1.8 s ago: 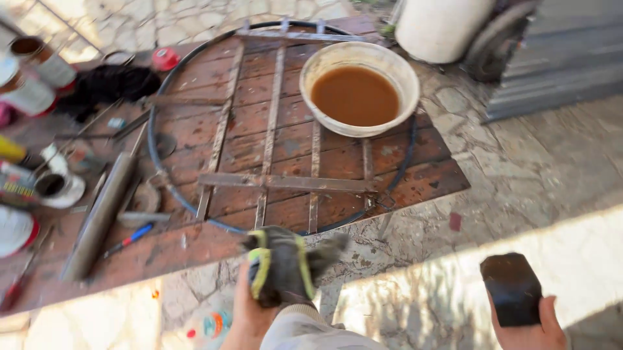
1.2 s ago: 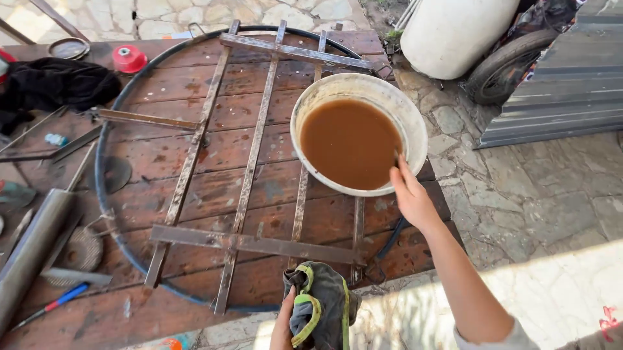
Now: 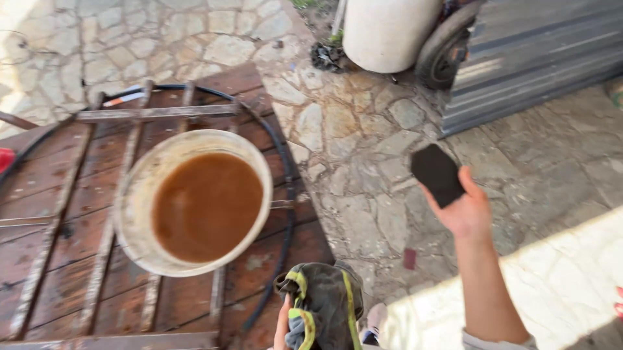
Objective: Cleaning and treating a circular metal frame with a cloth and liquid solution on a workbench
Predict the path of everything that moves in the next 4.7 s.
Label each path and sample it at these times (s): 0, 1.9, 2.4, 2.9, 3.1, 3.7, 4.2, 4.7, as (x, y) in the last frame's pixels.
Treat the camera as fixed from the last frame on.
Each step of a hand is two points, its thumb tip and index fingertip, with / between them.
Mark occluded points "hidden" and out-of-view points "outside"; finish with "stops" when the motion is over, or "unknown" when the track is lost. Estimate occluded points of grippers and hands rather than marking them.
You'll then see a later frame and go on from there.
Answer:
grey cloth with yellow-green trim: (321, 303) (263, 2) outside (111, 47) (149, 87) (129, 128) (153, 145) (149, 144)
black piece of sandpaper: (437, 175) hidden hidden hidden outside outside outside outside
left hand: (307, 295)/(306, 321) (250, 11)/(254, 10) outside (116, 42)/(124, 60) (152, 75)/(172, 86) (116, 131)/(132, 137) (146, 145)/(161, 148) (142, 145)/(157, 149)

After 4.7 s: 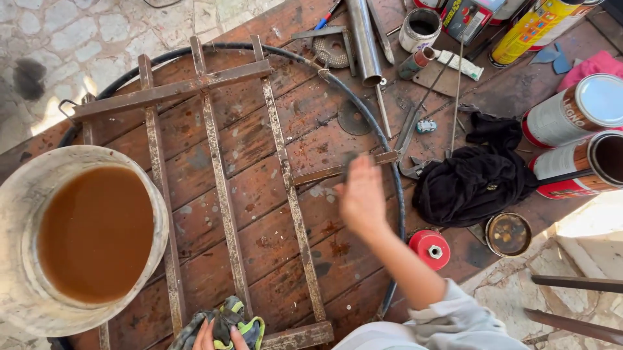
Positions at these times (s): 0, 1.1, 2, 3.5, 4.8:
black piece of sandpaper: (354, 165) hidden hidden hidden (320, 181)
right hand: (335, 186)/(355, 157) (338, 174)/(362, 153) (341, 177)/(362, 155) (342, 177)/(363, 154) (331, 188)/(336, 161)

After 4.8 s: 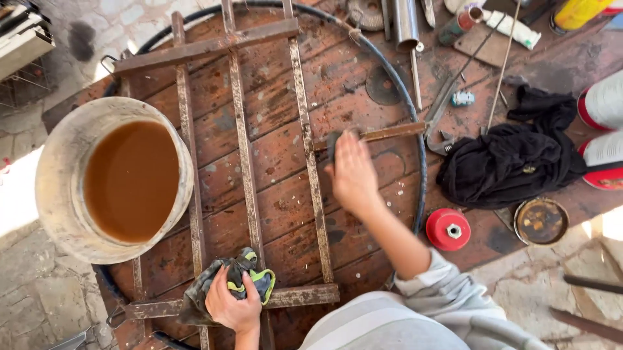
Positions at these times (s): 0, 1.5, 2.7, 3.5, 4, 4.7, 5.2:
black piece of sandpaper: (338, 146) (375, 132) (397, 128) (403, 127) (405, 124) (354, 142) (404, 124)
right hand: (349, 154)/(357, 127) (345, 146)/(368, 121) (367, 146)/(387, 123) (373, 144)/(399, 121) (373, 145)/(401, 120) (345, 157)/(366, 131) (374, 138)/(405, 117)

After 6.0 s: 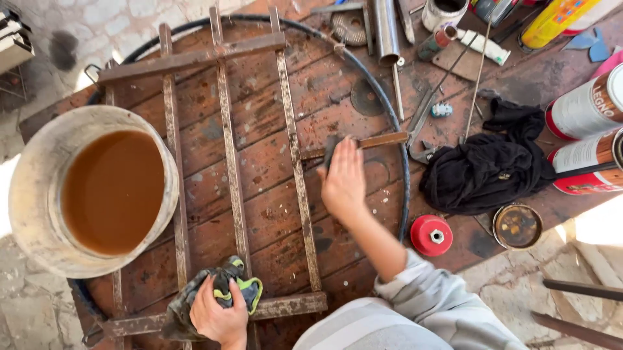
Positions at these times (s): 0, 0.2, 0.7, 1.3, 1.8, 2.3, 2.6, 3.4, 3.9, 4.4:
black piece of sandpaper: (335, 150) (389, 127) (308, 153) (370, 138) (340, 143) (386, 135) (349, 145) (360, 136) (366, 134) (371, 134)
right hand: (342, 161)/(358, 132) (361, 144)/(385, 123) (309, 172)/(315, 144) (346, 157)/(361, 134) (328, 167)/(341, 138) (359, 152)/(385, 130) (336, 163)/(356, 139) (349, 154)/(371, 132) (350, 149)/(375, 127) (356, 149)/(383, 127)

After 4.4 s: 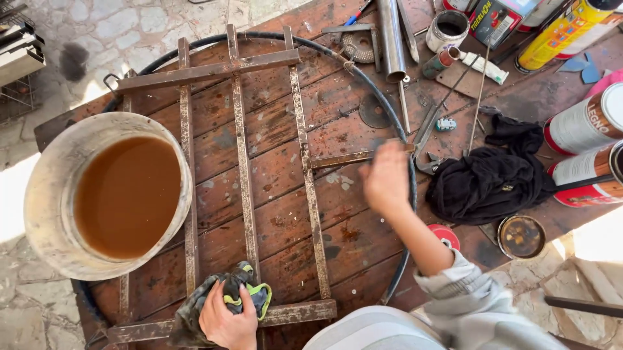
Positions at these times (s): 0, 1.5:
black piece of sandpaper: (382, 150) (399, 144)

